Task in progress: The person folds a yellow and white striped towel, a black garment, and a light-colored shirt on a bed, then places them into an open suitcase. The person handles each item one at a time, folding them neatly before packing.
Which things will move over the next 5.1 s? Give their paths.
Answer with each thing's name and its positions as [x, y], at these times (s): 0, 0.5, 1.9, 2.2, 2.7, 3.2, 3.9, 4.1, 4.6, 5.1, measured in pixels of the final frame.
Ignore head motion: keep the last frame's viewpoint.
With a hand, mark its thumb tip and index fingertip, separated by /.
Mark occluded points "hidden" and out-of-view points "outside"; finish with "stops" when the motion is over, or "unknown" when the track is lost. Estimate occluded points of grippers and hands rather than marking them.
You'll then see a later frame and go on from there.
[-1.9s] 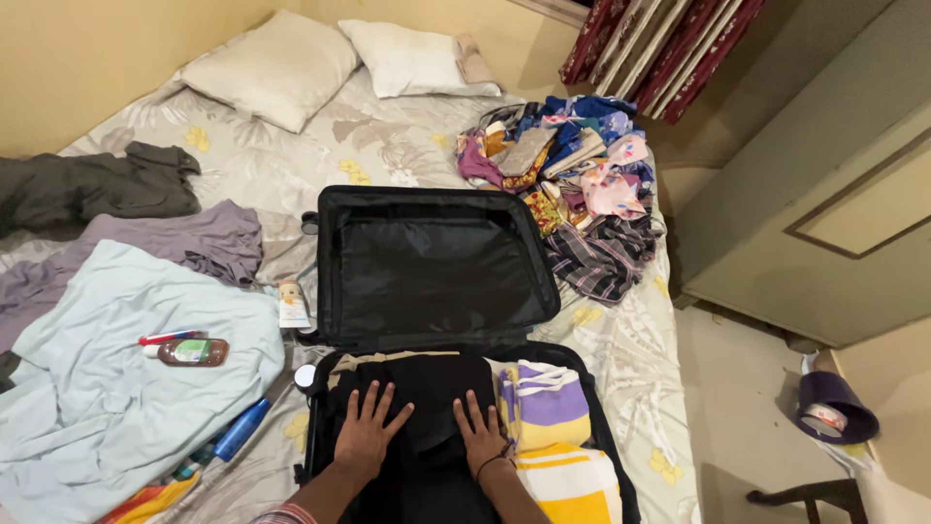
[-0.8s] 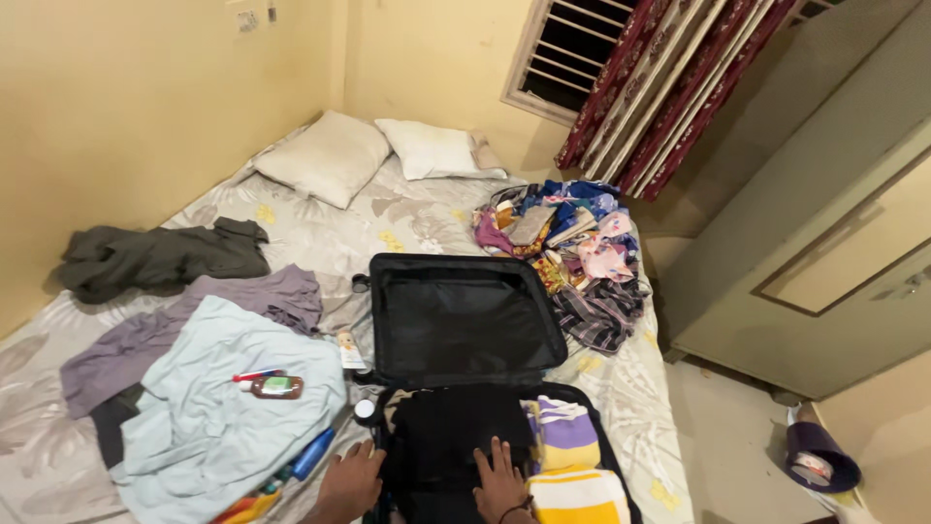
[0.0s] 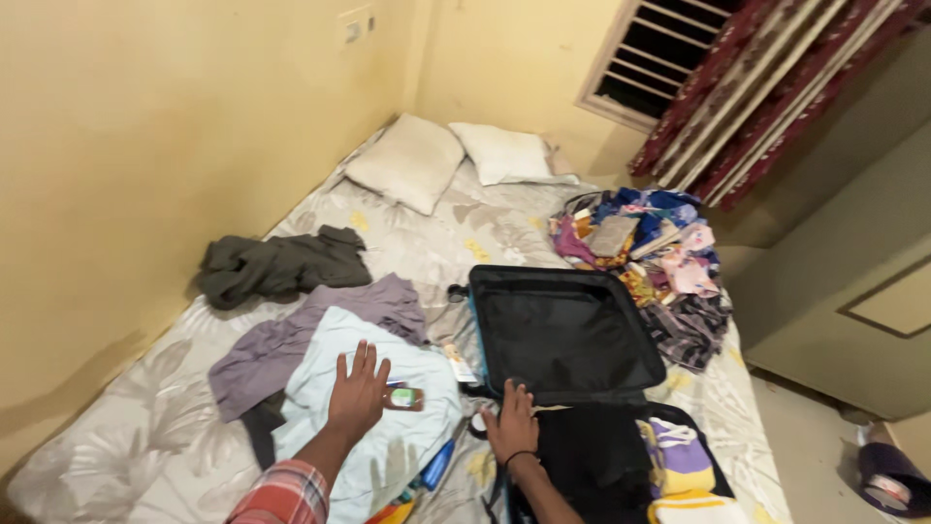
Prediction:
light blue shirt: [364, 415] [364, 415] [369, 396] [369, 395] [373, 382] [352, 384] [377, 307] [372, 310] [422, 335] [425, 329]
small brown bottle with green label: [403, 397] [403, 397] [403, 397] [403, 401] hidden hidden [416, 475] stops
left hand: [377, 391]/[384, 360] [328, 438]/[331, 403] [345, 428]/[340, 419] [355, 409]/[363, 416] [358, 321]/[368, 326] [343, 298]/[355, 296] [366, 395]/[355, 370] [378, 385]/[327, 350] [372, 330]/[371, 330] [374, 299]/[370, 284]
right hand: [482, 408]/[510, 380] [464, 424]/[493, 400] [408, 424]/[415, 404] [401, 426]/[410, 400] [381, 408]/[417, 364] [416, 337]/[406, 337] [444, 258]/[437, 244] [444, 262]/[439, 248] [496, 288]/[486, 281] [494, 344]/[486, 342]

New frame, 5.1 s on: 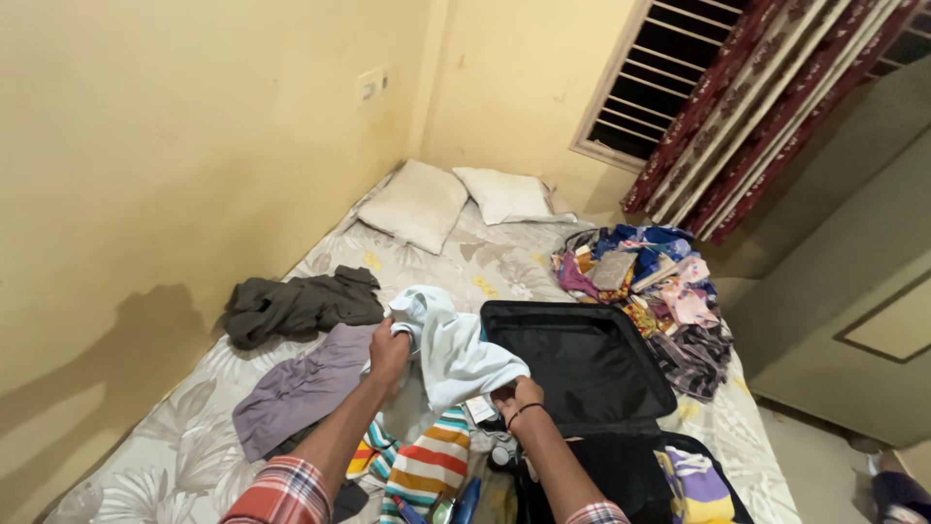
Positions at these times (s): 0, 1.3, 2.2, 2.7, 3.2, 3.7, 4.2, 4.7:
light blue shirt: [451, 357] [414, 408] [444, 452] [467, 458] [484, 416] [481, 431] [493, 432] [501, 431]
left hand: [401, 328]/[396, 313] [416, 341]/[413, 336] [434, 374]/[425, 372] [437, 381]/[431, 373] [458, 408]/[447, 408] [441, 406]/[455, 411] [454, 397]/[469, 388] [471, 409]/[489, 406]
right hand: [515, 371]/[506, 369] [421, 405]/[429, 368] [465, 422]/[455, 420] [502, 405]/[485, 399] [536, 386]/[503, 372] [528, 403]/[495, 389] [534, 428]/[550, 422] [516, 424]/[517, 412]

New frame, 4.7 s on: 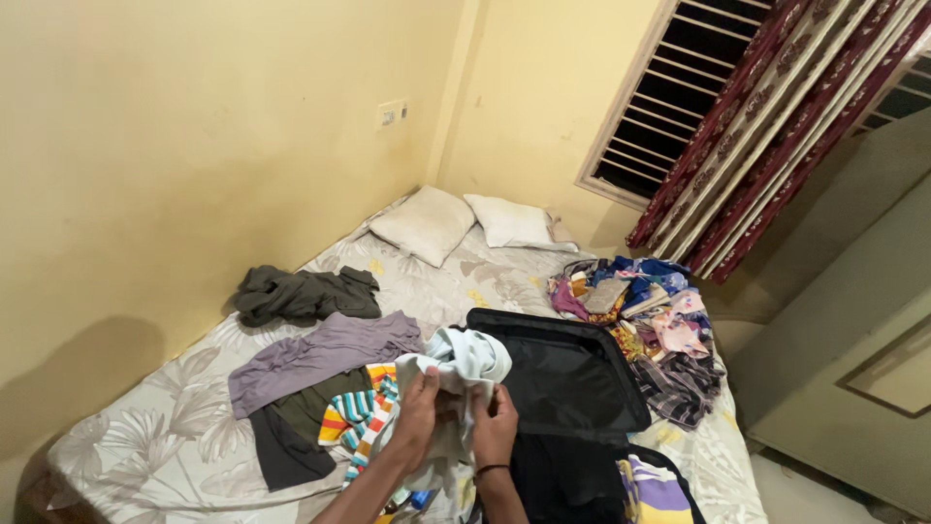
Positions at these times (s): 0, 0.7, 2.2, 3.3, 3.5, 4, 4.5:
light blue shirt: [458, 393] [453, 429] [467, 428] [456, 426] [454, 425] [445, 401] [440, 370]
left hand: [431, 368]/[451, 371] [410, 416]/[406, 430] [456, 375]/[456, 343] [480, 356]/[471, 362] [481, 350]/[472, 358] [470, 352]/[468, 343] [392, 332]/[398, 326]
right hand: [472, 387]/[477, 381] [525, 339]/[514, 333] [519, 336]/[509, 326] [489, 353]/[486, 354] [489, 349]/[480, 351] [482, 339]/[485, 346] [528, 292]/[524, 295]

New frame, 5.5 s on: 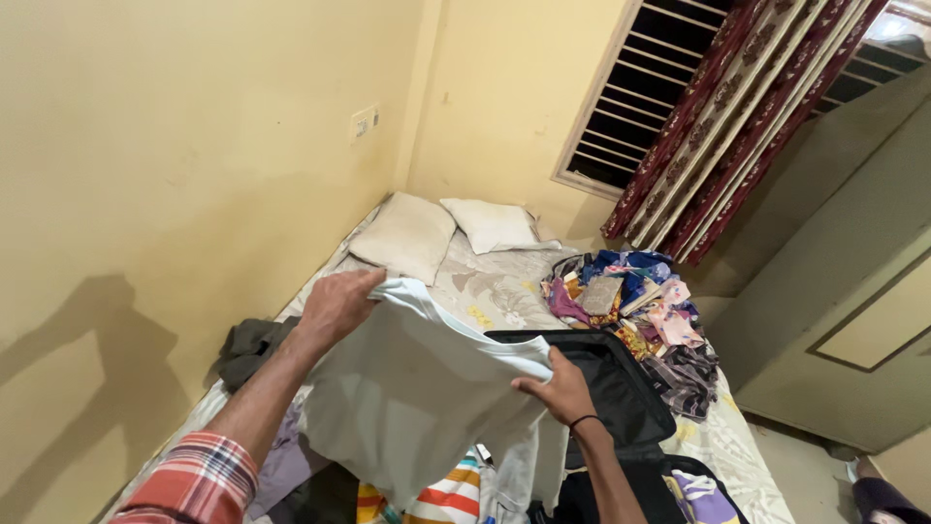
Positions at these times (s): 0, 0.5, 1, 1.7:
light blue shirt: [425, 393] [441, 369] [444, 402] [433, 424]
left hand: [374, 298]/[382, 278] [378, 262]/[388, 254] [401, 295]/[390, 312] [397, 316]/[408, 329]
right hand: [521, 376]/[539, 359] [588, 344]/[584, 327] [571, 361]/[567, 357] [540, 376]/[528, 381]

